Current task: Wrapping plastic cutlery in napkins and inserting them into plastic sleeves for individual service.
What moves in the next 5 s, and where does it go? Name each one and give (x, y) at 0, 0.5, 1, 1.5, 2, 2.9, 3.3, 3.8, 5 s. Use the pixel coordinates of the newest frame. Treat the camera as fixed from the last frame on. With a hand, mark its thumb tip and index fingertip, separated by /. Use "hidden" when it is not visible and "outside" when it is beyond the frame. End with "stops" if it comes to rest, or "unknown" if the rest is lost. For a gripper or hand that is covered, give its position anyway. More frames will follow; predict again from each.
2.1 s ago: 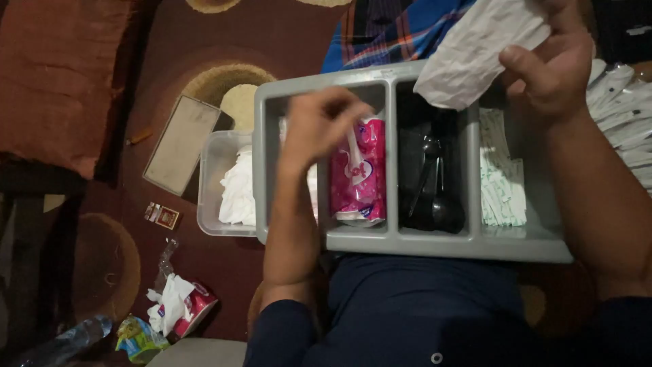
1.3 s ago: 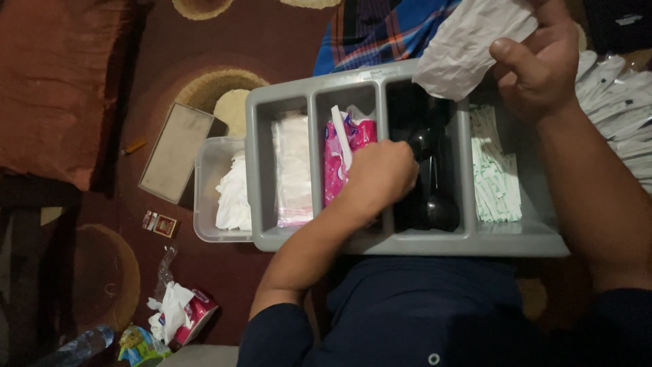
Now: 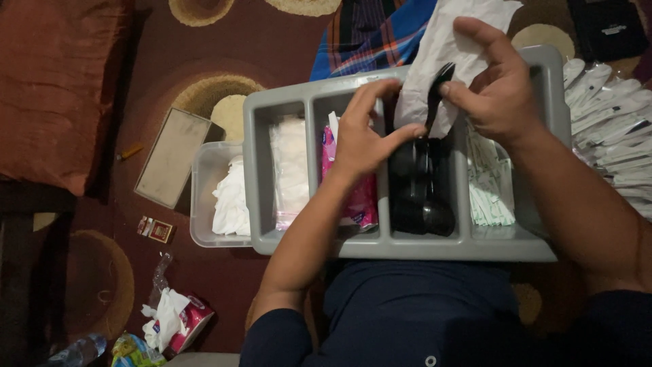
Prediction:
white paper napkin: (446, 56) (435, 67) (435, 68) (437, 72) (421, 98) (423, 89) (423, 84) (409, 94) (407, 106)
black plastic spork: (435, 97) (417, 106) (423, 104) (428, 97) (419, 103) (411, 111) (407, 118) (403, 127) hidden
left hand: (423, 132)/(399, 83) (415, 132)/(409, 91) (420, 136)/(416, 108) (417, 135)/(418, 118) (416, 129)/(413, 112) (414, 124)/(411, 110) (413, 120)/(412, 98) (408, 111)/(382, 80) (399, 109)/(390, 101)
right hand: (450, 94)/(459, 26) (441, 101)/(442, 38) (437, 97)/(441, 37) (442, 90)/(448, 31) (444, 114)/(433, 102) (429, 92)/(416, 77) (421, 104)/(417, 92) (406, 124)/(414, 114) (404, 132)/(406, 126)

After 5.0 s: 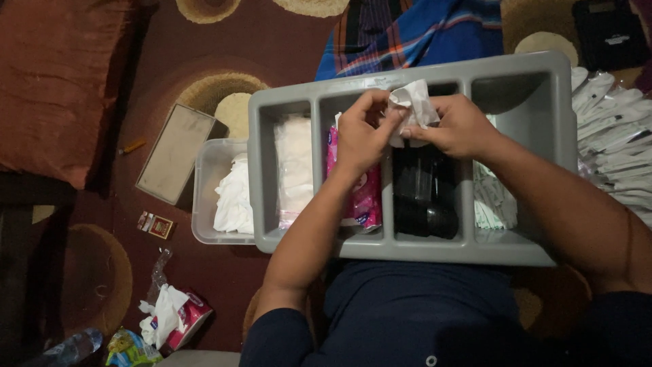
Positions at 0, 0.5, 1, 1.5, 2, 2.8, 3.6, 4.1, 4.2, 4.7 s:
white paper napkin: (412, 108) (397, 113) (398, 114) (402, 110) (392, 115) (394, 119) (388, 116) (384, 111) (386, 108) (412, 78)
left hand: (404, 111)/(395, 102) (392, 108)/(385, 100) (396, 101)/(392, 98) (385, 100)/(385, 91) (384, 96)/(381, 93) (383, 102)/(384, 92) (385, 99)/(384, 94) (379, 99)/(378, 94) (382, 98)/(379, 93) (395, 112)/(396, 99)
right hand: (408, 134)/(410, 128) (397, 136)/(393, 96) (403, 134)/(394, 116) (418, 118)/(417, 87) (400, 127)/(396, 93) (426, 107)/(422, 79) (393, 145)/(395, 127) (397, 140)/(389, 128) (397, 138)/(390, 126) (415, 117)/(414, 96)

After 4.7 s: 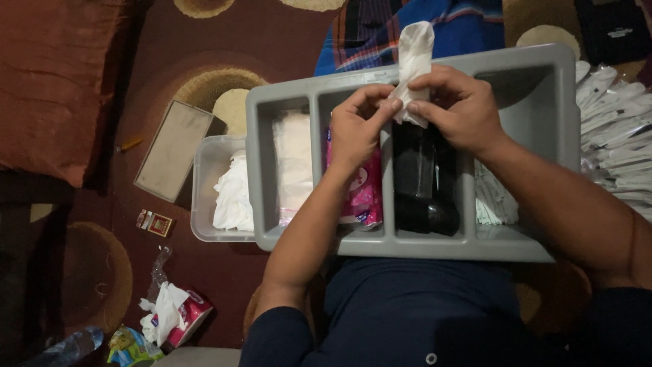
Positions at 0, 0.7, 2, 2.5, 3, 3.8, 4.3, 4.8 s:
white paper napkin: (413, 71) (417, 60) (432, 54) (429, 52) (449, 37) (487, 49) (513, 36) (506, 30)
left hand: (396, 107)/(396, 93) (415, 122)/(418, 108) (416, 115)/(409, 102) (405, 108)/(401, 105) (427, 114)/(422, 96) (454, 130)/(449, 110) (496, 148)/(490, 159) (493, 153)/(487, 157)
right hand: (416, 112)/(414, 90) (422, 99)/(409, 81) (420, 102)/(421, 74) (421, 100)/(419, 65) (431, 92)/(441, 56) (497, 39)/(511, 32) (525, 26)/(534, 24) (521, 21)/(536, 27)

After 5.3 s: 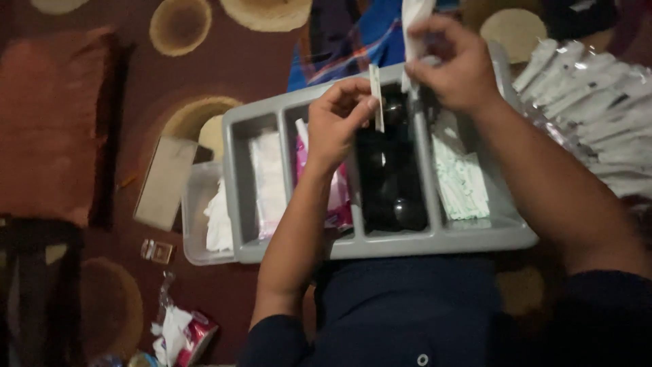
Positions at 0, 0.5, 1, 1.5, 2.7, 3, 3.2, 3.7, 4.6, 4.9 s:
white paper napkin: (414, 31) (369, 68) (364, 71) (364, 72) (411, 47) (422, 36) (417, 36) (416, 33) (372, 72) (363, 86)
toothpick in white and green paper wrapper: (377, 98) (373, 101) (375, 101) (373, 95) hidden hidden hidden hidden (374, 82) (365, 92)
left hand: (372, 105)/(372, 88) (365, 103)/(365, 93) (369, 105)/(366, 99) (369, 105)/(365, 96) (283, 120)/(280, 119) (259, 153)/(252, 156) (276, 165)/(261, 160) (259, 160)/(260, 157) (346, 68)/(321, 48) (336, 64)/(308, 46)
right hand: (414, 73)/(416, 32) (385, 119)/(375, 83) (386, 129)/(371, 67) (384, 121)/(371, 62) (417, 74)/(409, 40) (431, 71)/(423, 37) (426, 70)/(417, 37) (423, 80)/(413, 46) (392, 101)/(378, 100) (380, 121)/(372, 114)

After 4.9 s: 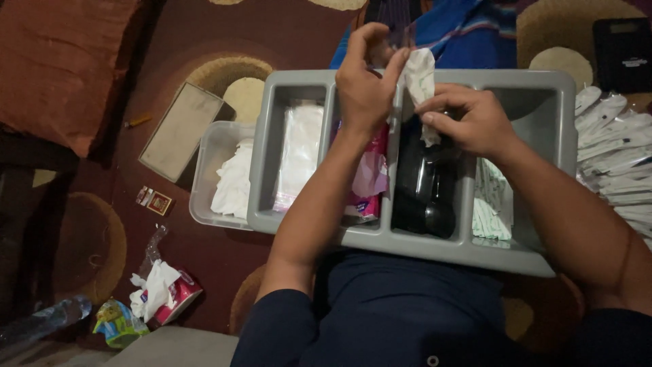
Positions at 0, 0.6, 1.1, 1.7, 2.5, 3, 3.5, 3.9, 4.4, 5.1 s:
white paper napkin: (422, 84) (448, 60) (486, 45) (438, 100) (429, 114) (427, 118) (426, 119) (456, 89) (409, 122) (413, 117)
toothpick in white and green paper wrapper: (422, 90) (446, 71) (482, 55) (442, 107) (435, 120) (433, 122) (432, 125) (424, 126) (414, 127) (418, 122)
clear plastic sleeve: (397, 41) (436, 111) (392, 59) (386, 66) (383, 69) (385, 66) (388, 64) (382, 65) (386, 62) (390, 66)
left hand: (406, 54)/(385, 28) (437, 124)/(433, 116) (382, 76)/(375, 70) (387, 79)/(380, 67) (393, 85)/(385, 66) (392, 85)/(382, 68) (391, 82)/(383, 73) (381, 78)/(373, 72) (392, 80)/(379, 77) (382, 78)/(373, 74)
right hand: (429, 123)/(422, 114) (447, 103)/(441, 91) (482, 81)/(476, 75) (453, 135)/(446, 128) (451, 143)/(443, 139) (447, 148)/(440, 143) (448, 150)/(439, 146) (464, 125)/(463, 122) (427, 154)/(421, 147) (430, 149)/(424, 142)

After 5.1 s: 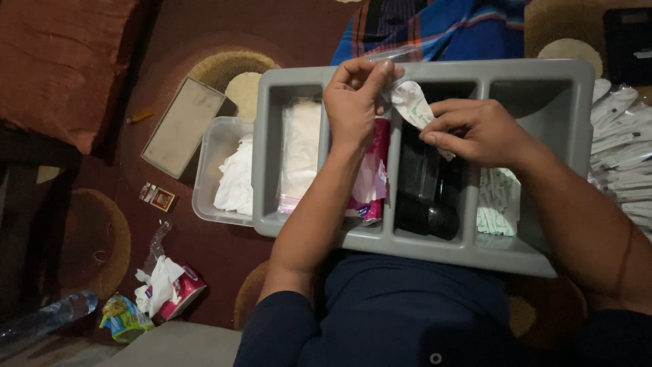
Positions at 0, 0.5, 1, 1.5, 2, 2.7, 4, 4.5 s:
white paper napkin: (416, 109) (414, 112) (418, 107) (427, 95) (431, 88) (430, 88) (433, 84) (440, 83)
toothpick in white and green paper wrapper: (421, 114) (419, 118) (423, 113) (430, 103) (435, 95) (435, 95) (438, 92) (446, 92)
clear plastic sleeve: (392, 57) (391, 56) (392, 58) (396, 57) (397, 53) (403, 56) (400, 52) (409, 46)
left hand: (384, 69)/(375, 66) (383, 70)/(369, 66) (388, 72)/(375, 71) (408, 85)/(391, 70) (405, 81)/(401, 78) (419, 93)/(414, 74) (410, 97)/(399, 68) (417, 95)/(421, 80)
right hand: (434, 142)/(427, 136) (432, 145)/(425, 140) (436, 140)/(430, 135) (438, 138)/(429, 125) (444, 128)/(435, 117) (446, 128)/(436, 118) (448, 119)/(439, 111) (452, 121)/(451, 73)

